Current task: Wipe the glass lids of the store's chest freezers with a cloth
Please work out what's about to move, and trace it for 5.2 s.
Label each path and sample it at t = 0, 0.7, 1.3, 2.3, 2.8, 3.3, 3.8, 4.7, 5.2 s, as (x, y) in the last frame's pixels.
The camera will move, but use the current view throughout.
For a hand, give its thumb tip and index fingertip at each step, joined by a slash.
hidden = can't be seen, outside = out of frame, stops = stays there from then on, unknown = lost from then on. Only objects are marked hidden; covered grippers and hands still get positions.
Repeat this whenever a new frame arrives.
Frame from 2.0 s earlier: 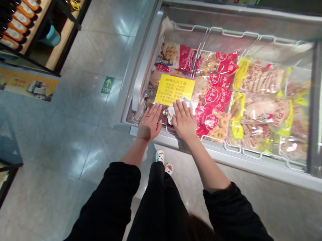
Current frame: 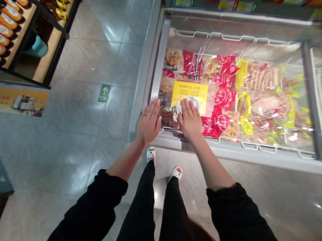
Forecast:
white wiping cloth: (185, 109) (168, 112) (167, 105) (168, 103) (168, 99) (173, 101) (178, 97) (181, 85) (181, 89)
left hand: (158, 117)/(160, 100) (151, 109)/(157, 94) (151, 109)/(158, 95) (151, 109)/(157, 94) (150, 108)/(157, 94) (153, 100)/(159, 87) (164, 76)/(166, 63) (168, 83)/(175, 70) (170, 84)/(178, 72)
right hand: (179, 115)/(180, 100) (164, 117)/(164, 104) (162, 112)/(160, 99) (163, 109)/(162, 97) (163, 103)/(162, 91) (167, 107)/(167, 94) (172, 102)/(172, 88) (173, 91)/(172, 80) (173, 96)/(172, 85)

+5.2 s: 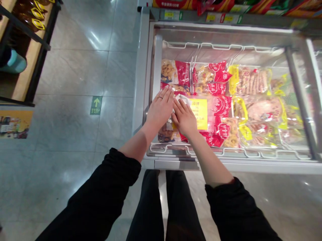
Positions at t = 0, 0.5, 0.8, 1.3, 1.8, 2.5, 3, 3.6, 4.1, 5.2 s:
white wiping cloth: (180, 106) (185, 110) (197, 103) (195, 104) (192, 107) (208, 106) (213, 106) (217, 103) (218, 104) (221, 108)
left hand: (170, 104)/(176, 91) (171, 105)/(179, 93) (173, 106)/(180, 95) (171, 105)/(176, 94) (171, 106)/(175, 94) (177, 108)/(180, 99) (196, 115)/(198, 103) (195, 116)/(197, 104) (194, 116)/(198, 104) (195, 118)/(200, 104)
right hand: (173, 114)/(170, 102) (180, 117)/(179, 103) (191, 108)/(191, 95) (190, 109)/(188, 96) (187, 113)/(184, 100) (203, 112)/(200, 98) (208, 113)/(204, 100) (211, 109)/(207, 95) (214, 112)/(207, 100) (218, 115)/(211, 103)

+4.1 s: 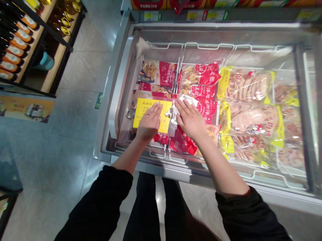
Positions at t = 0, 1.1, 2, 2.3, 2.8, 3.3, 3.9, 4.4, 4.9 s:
white wiping cloth: (183, 107) (188, 112) (201, 116) (192, 108) (198, 114) (199, 112) (208, 114) (211, 119) (218, 121)
left hand: (157, 117)/(164, 105) (158, 119)/(164, 105) (173, 124)/(179, 109) (172, 126)/(179, 109) (180, 125)/(186, 109) (180, 124)/(185, 107) (187, 125)/(193, 108) (192, 125)/(199, 111) (196, 123)/(203, 107)
right hand: (178, 115)/(174, 102) (182, 119)/(179, 106) (192, 122)/(193, 107) (185, 115)/(183, 101) (192, 120)/(188, 107) (191, 118)/(187, 105) (201, 120)/(197, 105) (203, 125)/(199, 110) (211, 127)/(209, 112)

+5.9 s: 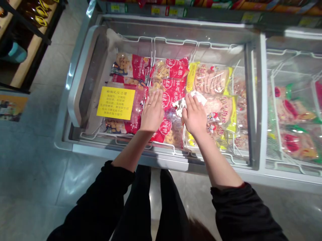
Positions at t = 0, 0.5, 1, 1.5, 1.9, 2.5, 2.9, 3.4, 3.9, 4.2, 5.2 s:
white wiping cloth: (190, 103) (195, 99) (188, 102) (187, 104) (191, 112) (195, 111) (209, 108) (211, 103) (210, 105) (218, 119) (227, 117)
left hand: (159, 107)/(162, 91) (164, 117)/(169, 100) (168, 115)/(171, 97) (170, 114)/(173, 96) (173, 114)/(176, 96) (178, 116)/(182, 98) (176, 116)/(184, 100) (176, 110)/(184, 91) (186, 114)/(195, 98) (191, 117)/(205, 97) (197, 120)/(209, 99)
right hand: (183, 108)/(184, 95) (187, 105)/(188, 91) (179, 108)/(180, 93) (180, 110)/(178, 97) (184, 118)/(184, 104) (186, 118)/(186, 102) (198, 115)/(201, 101) (202, 107)/(206, 93) (203, 112)/(205, 98) (209, 127)/(212, 112) (219, 123)/(223, 107)

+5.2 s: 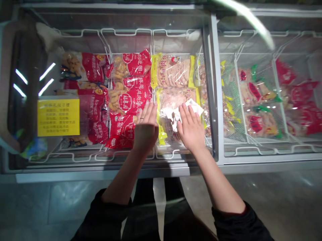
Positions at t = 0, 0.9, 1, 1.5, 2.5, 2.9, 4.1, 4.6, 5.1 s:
white wiping cloth: (184, 114) (180, 113) (186, 105) (190, 113) (205, 123) (208, 110) (198, 98) (204, 97) (201, 98)
left hand: (152, 123)/(158, 99) (162, 126)/(169, 106) (161, 126)/(170, 106) (171, 125)/(179, 106) (178, 125)/(185, 106) (176, 126)/(185, 104) (191, 115)/(197, 98) (206, 104)/(211, 93) (202, 107)/(209, 96)
right hand: (178, 121)/(179, 104) (174, 121)/(171, 107) (182, 112)/(180, 98) (185, 121)/(183, 106) (197, 131)/(202, 114) (201, 117)/(206, 101) (206, 103)/(204, 86) (214, 106)/(218, 86) (213, 107)/(214, 87)

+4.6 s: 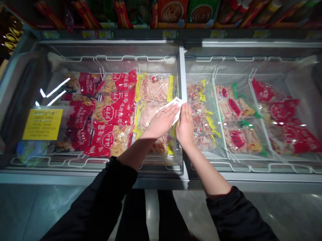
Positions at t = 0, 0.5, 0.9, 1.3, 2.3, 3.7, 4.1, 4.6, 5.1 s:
white wiping cloth: (171, 110) (168, 111) (160, 110) (155, 102) (148, 108) (118, 115) (111, 108) (108, 104) (106, 105)
left hand: (172, 117)/(178, 107) (169, 120)/(176, 110) (159, 115)/(167, 104) (154, 110)/(163, 97) (148, 114)/(156, 101) (119, 125)/(127, 111) (112, 118)/(119, 104) (109, 114)/(116, 97) (107, 113)/(114, 98)
right hand: (182, 119)/(183, 102) (181, 120)/(180, 103) (181, 121)/(179, 104) (181, 121)/(179, 103) (176, 120)/(171, 104) (137, 123)/(135, 110) (138, 123)/(137, 110) (137, 122)/(137, 110) (135, 119)/(138, 108)

